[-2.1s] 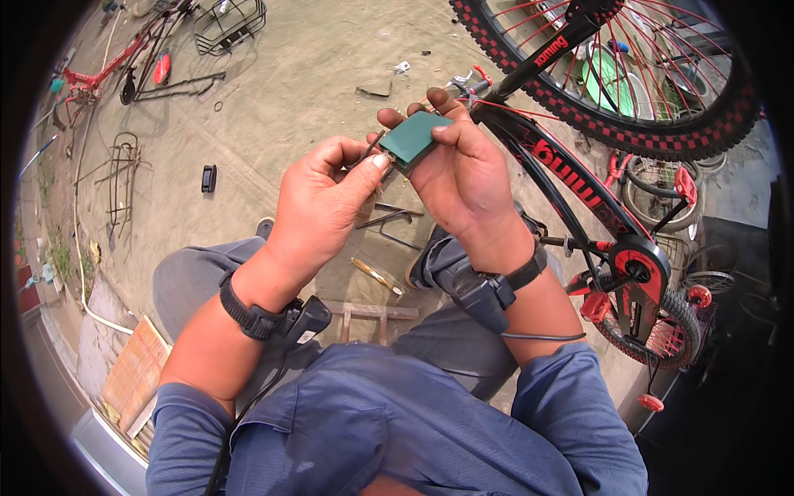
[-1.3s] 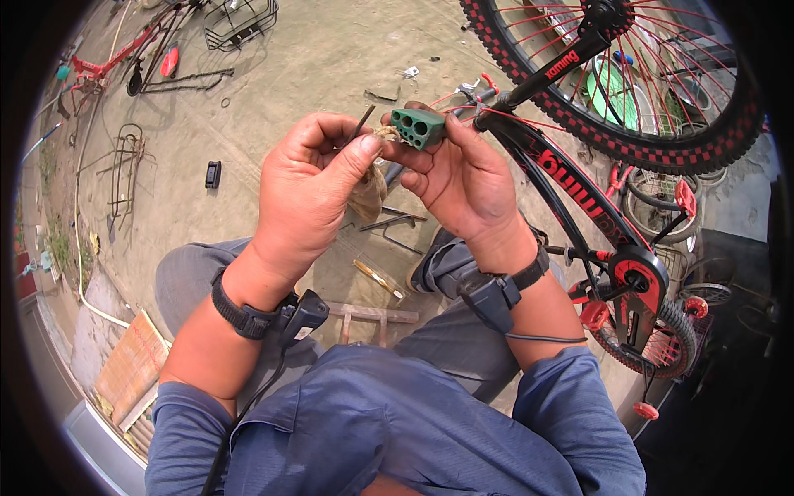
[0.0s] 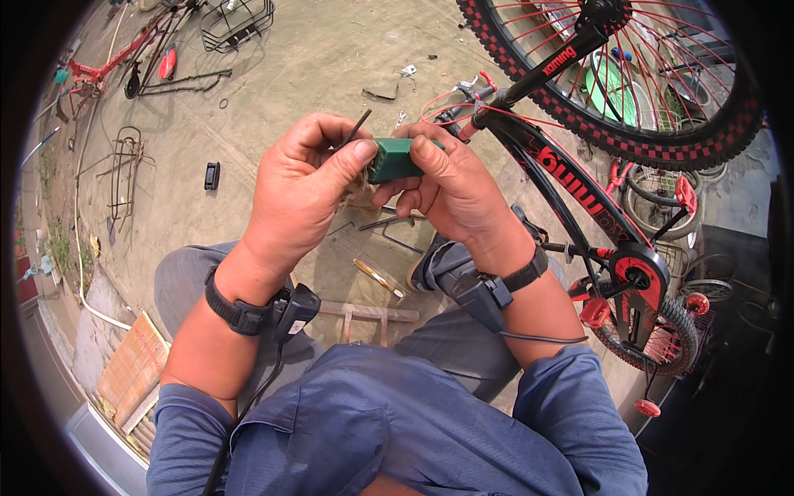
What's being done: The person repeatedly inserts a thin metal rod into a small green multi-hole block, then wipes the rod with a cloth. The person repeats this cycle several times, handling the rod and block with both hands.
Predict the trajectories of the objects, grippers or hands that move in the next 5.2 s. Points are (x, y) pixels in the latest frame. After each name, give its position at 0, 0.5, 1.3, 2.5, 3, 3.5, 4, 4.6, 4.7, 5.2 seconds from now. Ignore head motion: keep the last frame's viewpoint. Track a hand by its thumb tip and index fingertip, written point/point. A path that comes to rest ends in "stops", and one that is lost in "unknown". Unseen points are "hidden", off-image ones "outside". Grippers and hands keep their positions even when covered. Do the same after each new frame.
green multi-hole hex key holder: (398, 159) (418, 159) (413, 164) (382, 143) (377, 151) (367, 157) (367, 163) stops
dirty beige cloth: (361, 195) (368, 187) (376, 194) (358, 179) (371, 227) (370, 220) (375, 218) (440, 185) (454, 177) (471, 188)
dark metal hex key: (354, 129) (360, 133) (370, 137) (335, 117) (289, 109) (340, 142) (324, 160) stops
left hand: (365, 148)/(363, 141) (375, 152)/(370, 140) (380, 149)/(372, 140) (331, 132)/(352, 127) (301, 112)/(308, 115) (347, 161)/(350, 152) (357, 182)/(343, 143) (355, 188)/(336, 144) stops
right hand: (426, 130)/(396, 141) (451, 116)/(406, 147) (440, 117)/(402, 150) (408, 122)/(380, 133) (382, 138)/(377, 136) (369, 176)/(364, 150) (377, 177)/(370, 142) (480, 134)/(464, 107) (489, 129)/(476, 103) (501, 148)/(504, 128)

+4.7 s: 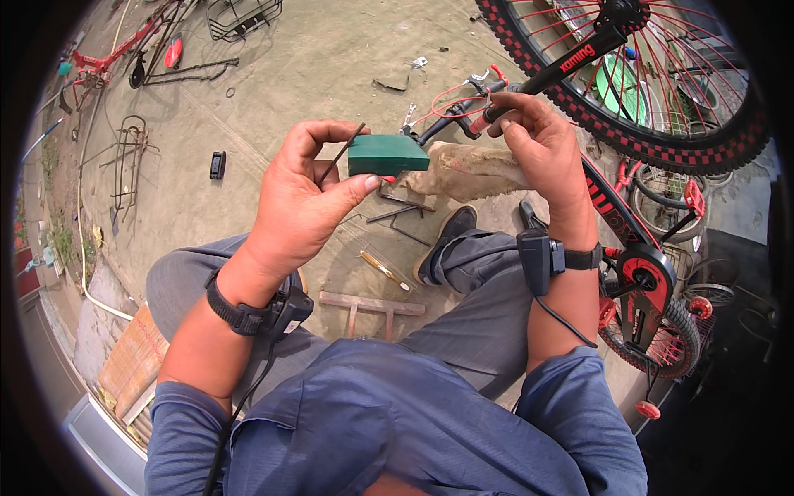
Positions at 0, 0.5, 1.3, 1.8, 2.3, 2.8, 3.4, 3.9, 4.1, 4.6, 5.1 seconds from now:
green multi-hole hex key holder: (387, 154) (384, 155) (385, 159) (398, 179) (426, 158) stops
dirty beige cloth: (469, 171) (484, 182) (484, 187) (438, 200) stops
dark metal hex key: (340, 154) (339, 152) (340, 154) (376, 170) (356, 146) (373, 158) (376, 163) (383, 166) (384, 166) (384, 168) (378, 174)
left hand: (368, 183)/(352, 133) (368, 181)/(350, 134) (371, 186)/(353, 136) (379, 199)/(384, 147) (346, 156)/(353, 140) (360, 168)/(363, 159) (360, 178)/(373, 159) (367, 181)/(382, 163) (370, 183)/(382, 164) (365, 181)/(377, 165) (361, 184)/(376, 169)
right hand: (506, 124)/(492, 97) (515, 143)/(518, 123) (527, 153)/(536, 127) (387, 208)/(379, 152) (424, 190)/(409, 135) (422, 187)/(410, 132) (424, 188)/(410, 134) (422, 185)/(410, 133) (423, 188)/(408, 134) stops

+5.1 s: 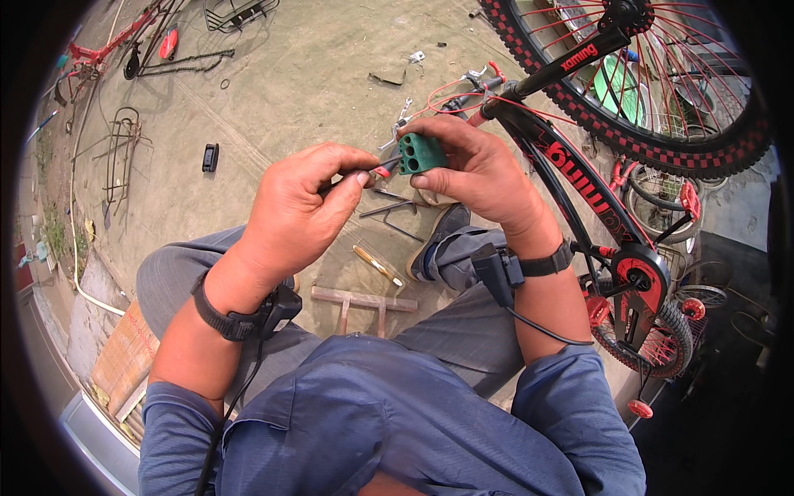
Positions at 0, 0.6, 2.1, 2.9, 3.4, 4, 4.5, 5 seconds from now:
green multi-hole hex key holder: (421, 154) (421, 163) (437, 166) (431, 180) (405, 188) (399, 169) (404, 157) (405, 157)
dark metal hex key: (375, 167) (353, 177) (367, 147) (368, 150) (369, 154) (369, 159) (373, 163) (374, 166)
left hand: (357, 178)/(373, 163) (366, 178)/(370, 158) (328, 145)/(351, 130) (322, 139)/(343, 133) (371, 180)/(374, 188) (353, 158)/(360, 163) (361, 169)/(364, 182) (362, 178)/(369, 179)
right hand: (415, 186)/(404, 130) (412, 195)/(399, 144) (449, 131)/(413, 178) (435, 142)/(412, 182) (403, 160)/(393, 198) (400, 155)/(373, 163) (387, 186)/(377, 135) (391, 188)/(381, 139)

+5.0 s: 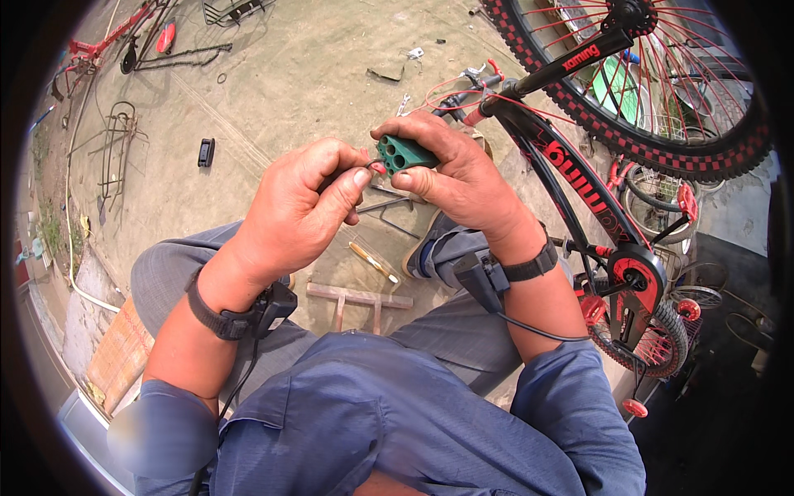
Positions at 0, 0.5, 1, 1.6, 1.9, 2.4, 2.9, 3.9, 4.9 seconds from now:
green multi-hole hex key holder: (404, 154) (472, 135) (501, 134) (487, 79) (496, 86) (501, 90) (482, 109) (458, 139) (447, 159)
dark metal hex key: (373, 162) (441, 139) (485, 151) (496, 77) (507, 81) (513, 85) (461, 119) (428, 145) (408, 166)
slim metal hex key: hidden (298, 198) (298, 198) (298, 198) (298, 198) (302, 200) (458, 118) (388, 75) (394, 122)
left hand: (361, 175)/(368, 176) (300, 153)/(299, 152) (289, 187)/(282, 183) (284, 193)/(285, 192) (289, 193)/(291, 192) (297, 191)/(298, 190) (341, 116)/(344, 114) (317, 131)/(324, 128) (342, 175)/(353, 165)
right hand: (390, 185)/(381, 135) (464, 160)/(458, 105) (496, 175)/(498, 116) (488, 109)/(488, 65) (504, 117)/(498, 67) (514, 120)/(502, 69) (480, 138)/(475, 94) (449, 173)/(446, 115) (436, 190)/(425, 136)

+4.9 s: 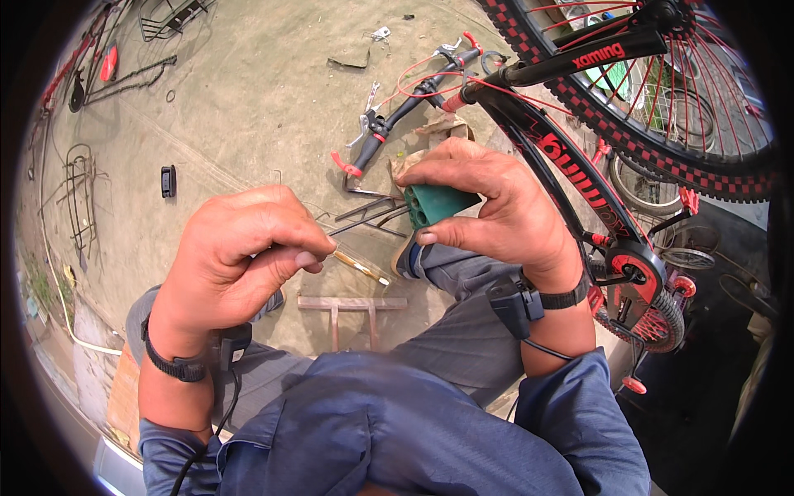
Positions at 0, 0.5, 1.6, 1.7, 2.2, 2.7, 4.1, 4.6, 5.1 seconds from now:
green multi-hole hex key holder: (437, 205) (421, 225) (448, 223) (483, 216) (533, 193) (574, 143) (471, 178) (439, 210) (428, 212)
dark metal hex key: (390, 218) (376, 243) (409, 240) (444, 227) (509, 207) hidden (435, 187) (395, 222) (385, 226)
slim metal hex key: (366, 219) (362, 242) (407, 257) (439, 243) (526, 243) hidden (443, 189) (403, 247) (389, 245)
thin dark hex key: (316, 219) (316, 219) (316, 219) (316, 219) (316, 219) hidden (387, 120) (367, 213) (372, 213)
left hand: (310, 252)/(321, 243) (334, 262)/(336, 247) (322, 190)/(327, 193) (304, 170)/(300, 173) (303, 223)/(305, 221) (315, 225)/(315, 226) (312, 104)/(320, 71) (318, 214)/(305, 198) (333, 222)/(338, 217)
right hand: (425, 241)/(407, 179) (410, 270)/(386, 201) (444, 278)/(416, 194) (471, 276)/(450, 182) (540, 260)/(520, 169) (590, 157)/(581, 124) (469, 222)/(452, 138) (437, 250)/(415, 170) (434, 259)/(401, 176)

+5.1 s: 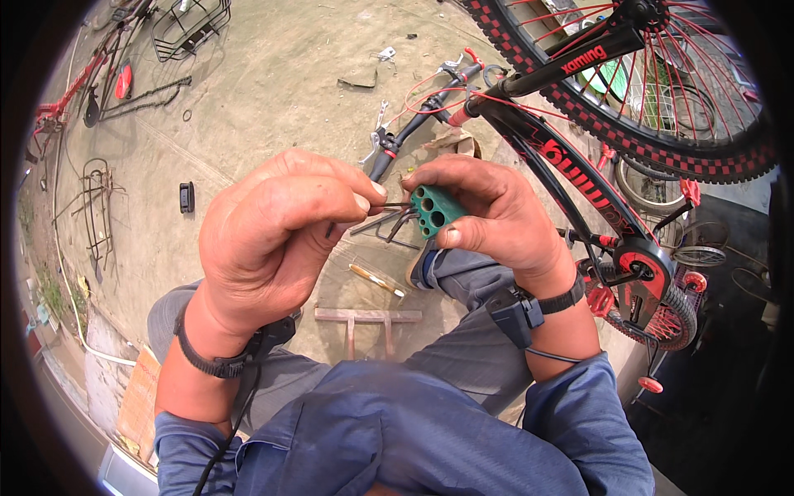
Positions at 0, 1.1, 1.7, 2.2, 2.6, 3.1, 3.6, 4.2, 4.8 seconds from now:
green multi-hole hex key holder: (435, 210) (451, 227) (429, 243) (425, 244) (448, 221) (475, 178) (483, 128) (458, 148) (423, 203)
dark metal hex key: (398, 223) (412, 239) (412, 233) (413, 228) (413, 224) hidden hidden (434, 150) hidden
slim metal hex key: (402, 228) hidden hidden hidden (413, 232) hidden hidden (435, 159) hidden
thin dark hex key: (387, 205) (386, 235) (393, 247) (388, 254) (411, 238) hidden hidden (438, 171) hidden
very thin silver hex key: (297, 199) (297, 199) (297, 199) (297, 199) (297, 199) (297, 199) (302, 207) (331, 137) (338, 204)
left hand: (354, 217)/(358, 209) (359, 251)/(347, 251) (385, 246)/(390, 240) (378, 224)/(381, 242) (286, 161)/(277, 175) (284, 201)/(282, 200) (291, 198)/(291, 196) (312, 132)/(312, 136) (295, 207)/(285, 204)
right hand: (442, 249)/(411, 180) (441, 263)/(421, 205) (423, 289)/(402, 226) (421, 287)/(400, 225) (443, 256)/(424, 200) (482, 220)/(463, 178) (500, 165)/(479, 110) (465, 181)/(447, 131) (416, 239)/(402, 177)

